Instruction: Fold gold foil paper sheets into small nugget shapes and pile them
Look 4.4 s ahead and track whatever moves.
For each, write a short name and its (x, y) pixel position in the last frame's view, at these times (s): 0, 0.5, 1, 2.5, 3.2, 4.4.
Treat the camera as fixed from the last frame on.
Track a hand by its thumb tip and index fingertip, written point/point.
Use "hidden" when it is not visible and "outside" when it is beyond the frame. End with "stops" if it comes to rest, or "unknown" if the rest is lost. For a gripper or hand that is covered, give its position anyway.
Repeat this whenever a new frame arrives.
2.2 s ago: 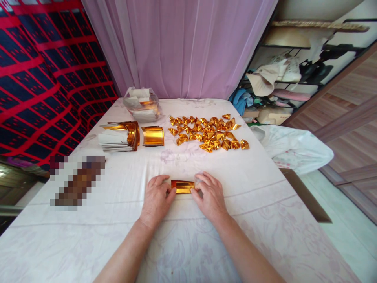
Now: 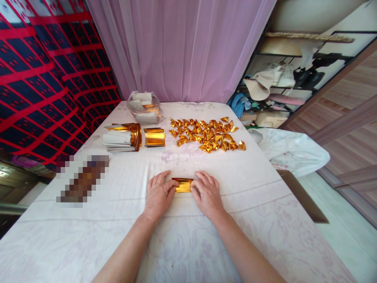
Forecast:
left hand: (172, 187)/(177, 186) (177, 188)/(178, 186) (177, 189)/(178, 187) (171, 196)/(183, 191) (170, 197)/(180, 192) (169, 200)/(178, 193)
right hand: (194, 187)/(191, 187) (191, 188)/(190, 188) (186, 189)/(190, 187) (190, 198)/(183, 192) (191, 198)/(183, 191) (182, 207)/(178, 192)

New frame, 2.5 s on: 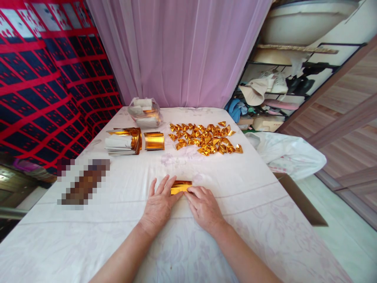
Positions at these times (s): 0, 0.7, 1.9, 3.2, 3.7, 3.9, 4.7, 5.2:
left hand: (171, 198)/(183, 193) (170, 199)/(179, 194) (168, 203)/(177, 196) (166, 201)/(174, 195) (166, 201)/(175, 195) (167, 201)/(174, 195) (165, 200)/(172, 197) (165, 200)/(171, 198)
right hand: (189, 200)/(182, 194) (190, 200)/(182, 194) (182, 210)/(178, 195) (198, 190)/(193, 188) (187, 200)/(181, 193) (186, 201)/(181, 193) (191, 196)/(186, 191) (195, 193)/(189, 189)

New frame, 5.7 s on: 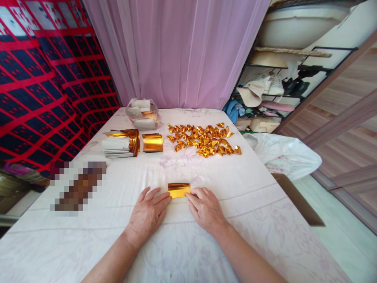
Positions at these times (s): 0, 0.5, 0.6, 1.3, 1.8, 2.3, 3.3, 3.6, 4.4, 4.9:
gold foil paper sheet: (179, 190) (180, 192) (180, 191) (181, 191) (179, 192) (180, 194) (182, 199) (182, 197) (180, 191) (180, 190)
left hand: (163, 206)/(173, 199) (166, 209)/(174, 200) (167, 208)/(174, 200) (172, 199)/(172, 200) (169, 197)/(168, 189) (166, 198)/(170, 198) (169, 197)/(171, 180) (176, 205)/(183, 201) (177, 204)/(181, 197) (181, 209)/(185, 201)
right hand: (190, 201)/(185, 195) (196, 198)/(189, 195) (191, 202)/(184, 198) (195, 195)/(192, 190) (195, 196)/(189, 191) (198, 198)/(190, 197) (194, 191)/(189, 181) (194, 191)/(190, 181) (191, 196)/(189, 199) (190, 192)/(191, 197)

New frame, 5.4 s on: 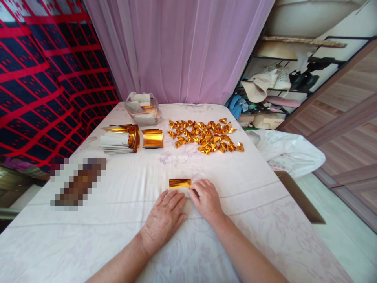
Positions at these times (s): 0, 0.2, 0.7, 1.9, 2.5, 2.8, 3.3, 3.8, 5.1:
left hand: (186, 213)/(187, 199) (185, 213)/(186, 199) (184, 211)/(186, 198) (184, 212)/(187, 199) (185, 211)/(187, 198) (184, 211)/(187, 198) (185, 211)/(187, 197) (185, 211)/(186, 199) (170, 211)/(174, 201)
right hand: (190, 188)/(190, 192) (190, 188)/(190, 192) (190, 188)/(191, 192) (191, 187)/(191, 188) (190, 188)/(191, 188) (191, 188)/(191, 188) (190, 193)/(190, 188) (199, 191)/(194, 189) (190, 195)/(185, 193)

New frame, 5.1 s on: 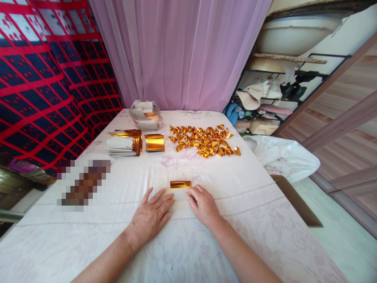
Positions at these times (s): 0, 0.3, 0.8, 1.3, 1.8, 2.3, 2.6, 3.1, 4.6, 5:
left hand: (171, 211)/(175, 202) (169, 205)/(172, 202) (177, 206)/(180, 199) (177, 207)/(180, 199) (177, 207)/(180, 199) (177, 207)/(180, 199) (177, 207)/(180, 199) (176, 207)/(180, 199) (174, 197)/(175, 188) (174, 197)/(174, 191)
right hand: (191, 196)/(185, 194) (190, 196)/(183, 192) (191, 196)/(184, 191) (193, 190)/(188, 187) (193, 188)/(191, 189) (189, 193)/(189, 195) (186, 195)/(189, 197) (195, 189)/(193, 191) (191, 190)/(188, 184) (192, 192)/(188, 191)

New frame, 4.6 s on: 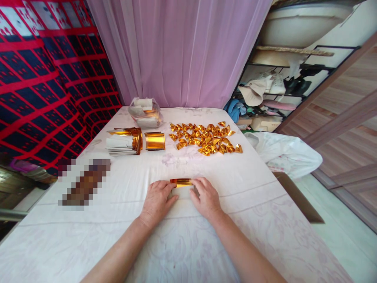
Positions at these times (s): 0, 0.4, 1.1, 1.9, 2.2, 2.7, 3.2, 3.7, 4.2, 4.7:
gold foil paper sheet: (181, 185) (182, 186) (182, 185) (183, 192) (185, 190) (185, 187) (185, 188) (185, 191) (183, 191) (186, 191)
left hand: (175, 195)/(176, 187) (175, 196)/(175, 190) (174, 195)/(176, 191) (176, 192)/(176, 191) (179, 191)/(179, 190) (179, 191)/(178, 190) (178, 194)/(177, 191) (177, 195)/(178, 191) (175, 189)/(177, 190) (177, 189)/(177, 171)
right hand: (192, 189)/(189, 183) (193, 191)/(189, 190) (193, 189)/(188, 187) (193, 201)/(188, 201) (193, 200)/(186, 201) (193, 199)/(188, 201) (191, 202)/(187, 205) (192, 205)/(187, 208) (190, 203)/(191, 208) (196, 189)/(197, 178)

